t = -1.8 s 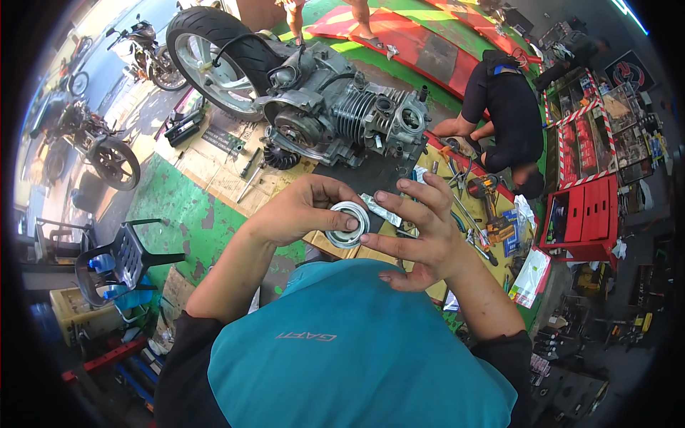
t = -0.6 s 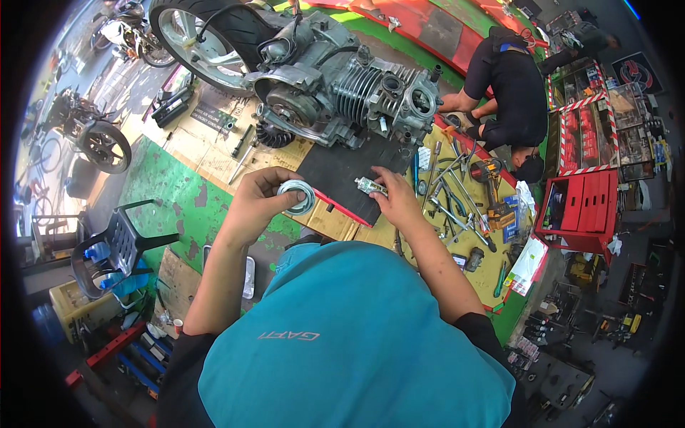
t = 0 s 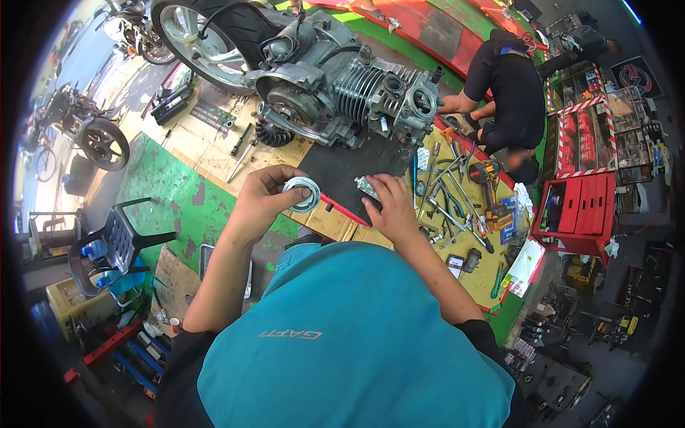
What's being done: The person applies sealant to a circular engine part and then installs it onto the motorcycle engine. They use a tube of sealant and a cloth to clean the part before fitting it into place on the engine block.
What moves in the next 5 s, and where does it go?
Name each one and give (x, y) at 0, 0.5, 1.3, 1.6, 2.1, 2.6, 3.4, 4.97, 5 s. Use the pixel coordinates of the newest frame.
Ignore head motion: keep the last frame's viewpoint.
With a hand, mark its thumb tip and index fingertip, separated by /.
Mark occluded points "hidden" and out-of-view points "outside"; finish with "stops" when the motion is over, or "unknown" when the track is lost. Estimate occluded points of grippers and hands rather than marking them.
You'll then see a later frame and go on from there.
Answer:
large round silver engine cover: (302, 195) (304, 194) (319, 198) (334, 207) (336, 205) (332, 186) (332, 178) (379, 202) (385, 205)
left hand: (307, 193)/(305, 179) (308, 190)/(307, 177) (321, 194)/(321, 177) (337, 204)/(338, 186) (338, 200)/(340, 185) (334, 178)/(335, 165) (332, 167)/(329, 158) (374, 203)/(369, 181) (383, 208)/(379, 184)
right hand: (369, 201)/(372, 177) (359, 215)/(363, 185) (377, 222)/(365, 188) (369, 237)/(357, 195) (367, 238)/(360, 197) (358, 248)/(354, 211) (355, 242)/(355, 185) (405, 209)/(403, 201) (410, 205)/(406, 198)

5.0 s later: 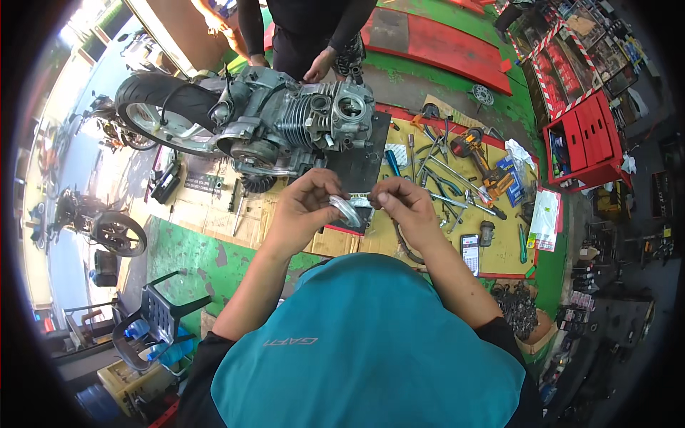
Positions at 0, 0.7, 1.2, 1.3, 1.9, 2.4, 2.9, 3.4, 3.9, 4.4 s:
large round silver engine cover: (345, 211) (355, 204) (350, 106) stops
left hand: (344, 214)/(332, 194) (349, 204)/(348, 164) (299, 196)/(281, 167) (295, 200)/(277, 172) (290, 195)/(273, 171) (283, 193)/(270, 171) (284, 191)/(275, 172) (282, 191)/(273, 172) stops
right hand: (376, 203)/(372, 198) (371, 207)/(358, 188) (362, 111)/(358, 94) (362, 111)/(358, 96) (372, 120)/(348, 96) (364, 119)/(360, 90) (363, 122)/(349, 91) (365, 126)/(346, 93) (369, 118)/(346, 97) (375, 115)/(342, 103)

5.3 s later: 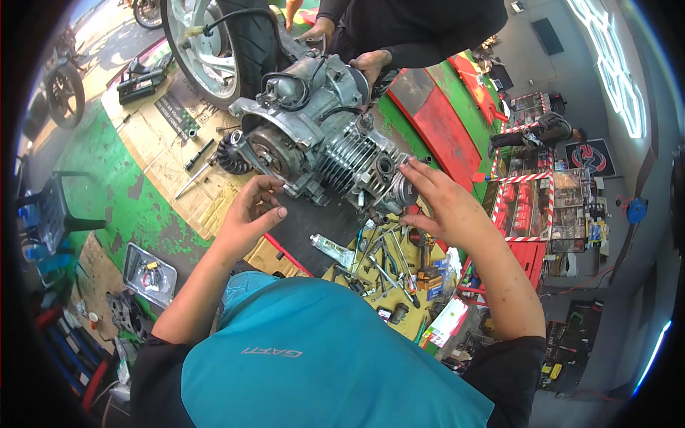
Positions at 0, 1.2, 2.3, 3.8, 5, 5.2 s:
left hand: (285, 212)/(281, 185) (291, 217)/(288, 194) (284, 220)/(279, 195) (283, 207)/(287, 182) (297, 293)/(301, 285) (274, 292)/(280, 279)
right hand: (409, 209)/(408, 170) (407, 206)/(408, 172) (410, 208)/(417, 169) (400, 255)/(402, 253) (353, 253)/(364, 236) (354, 248)/(358, 234)

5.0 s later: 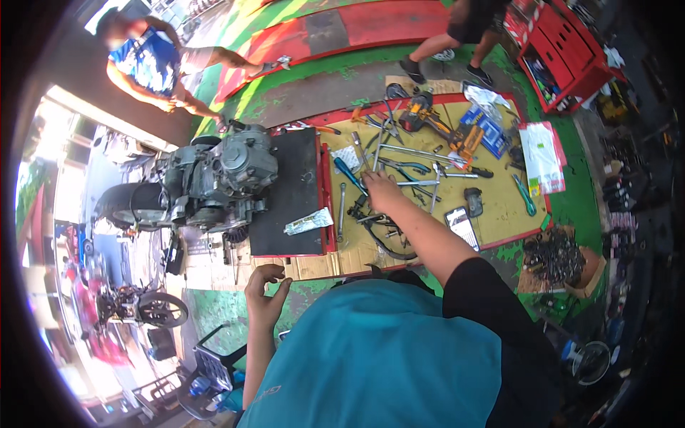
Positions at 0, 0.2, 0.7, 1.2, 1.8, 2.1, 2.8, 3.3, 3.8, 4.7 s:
small round silver engine cap: hidden hidden (341, 202) (275, 282) (268, 281) (264, 276) (262, 271) (255, 256) (252, 252) (244, 247)
silver sealant tube: (309, 223) (309, 223) (309, 223) (304, 222) (305, 222) (294, 228) (290, 228) (232, 249) stops
left hand: (289, 281)/(280, 274) (275, 292)/(264, 281) (288, 268)/(284, 251) (264, 275)/(276, 268) (257, 275)/(267, 267) (251, 271)/(264, 262) (247, 270)/(262, 254) (236, 257)/(252, 239) (231, 251)/(250, 235) (233, 257)/(235, 231)
right hand: (372, 196)/(365, 176) (376, 190)/(367, 177) (340, 213)/(339, 189) (313, 223)/(305, 214) (315, 221)/(310, 213) (310, 224)/(300, 213) (313, 254)/(302, 236) (262, 268)/(251, 246) (270, 272)/(252, 241) (260, 279)/(244, 237)

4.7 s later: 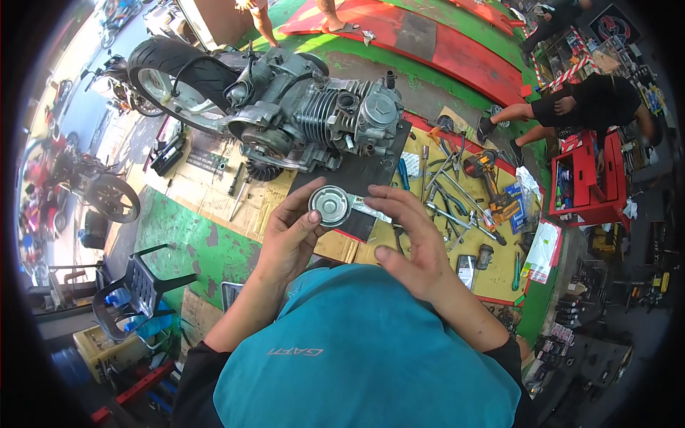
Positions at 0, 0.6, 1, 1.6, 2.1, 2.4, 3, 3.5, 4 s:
left hand: (316, 212)/(320, 181) (322, 220)/(326, 185) (326, 213)/(321, 179) (333, 212)/(319, 172) (337, 216)/(316, 187) (334, 219)/(317, 187) (335, 222)/(318, 189) (331, 214)/(311, 175) (332, 225)/(320, 173)
right hand: (374, 258)/(372, 203) (367, 249)/(361, 199) (355, 257)/(360, 203) (372, 251)/(374, 198) (367, 243)/(368, 192) (364, 243)/(364, 193) (359, 243)/(359, 197) (357, 258)/(359, 214) (378, 245)/(388, 182)

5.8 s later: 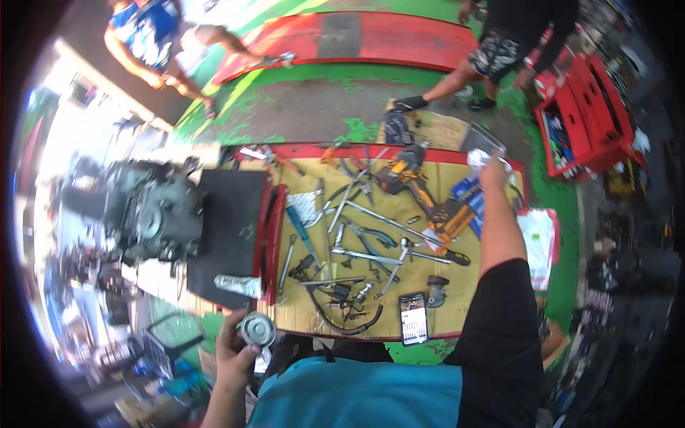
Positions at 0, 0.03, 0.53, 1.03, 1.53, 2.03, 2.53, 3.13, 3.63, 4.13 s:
small round silver engine cap: (257, 330) (259, 332) (253, 333) (200, 358) (167, 352) (163, 361) (153, 351) (154, 350) (165, 337) (166, 358)
white cloth: (481, 159) (477, 155) (325, 297) (213, 386) (180, 378) (173, 379) (167, 377) (169, 377) (270, 322) (190, 381)
left hand: (258, 352)/(244, 314) (259, 352)/(246, 313) (268, 358)/(233, 309) (215, 380)/(183, 337) (169, 365)/(161, 336) (162, 371)/(158, 343) (153, 366)/(151, 334) (155, 365)/(149, 332) (170, 350)/(161, 329) (165, 373)/(162, 342)
right hand: (478, 163)/(489, 146) (483, 161)/(491, 148) (370, 284)/(377, 214) (213, 372)/(206, 320) (180, 368)/(161, 325) (167, 367)/(151, 330) (168, 370)/(149, 342) (165, 370)/(150, 337) (263, 308)/(285, 268) (184, 377)/(162, 349)

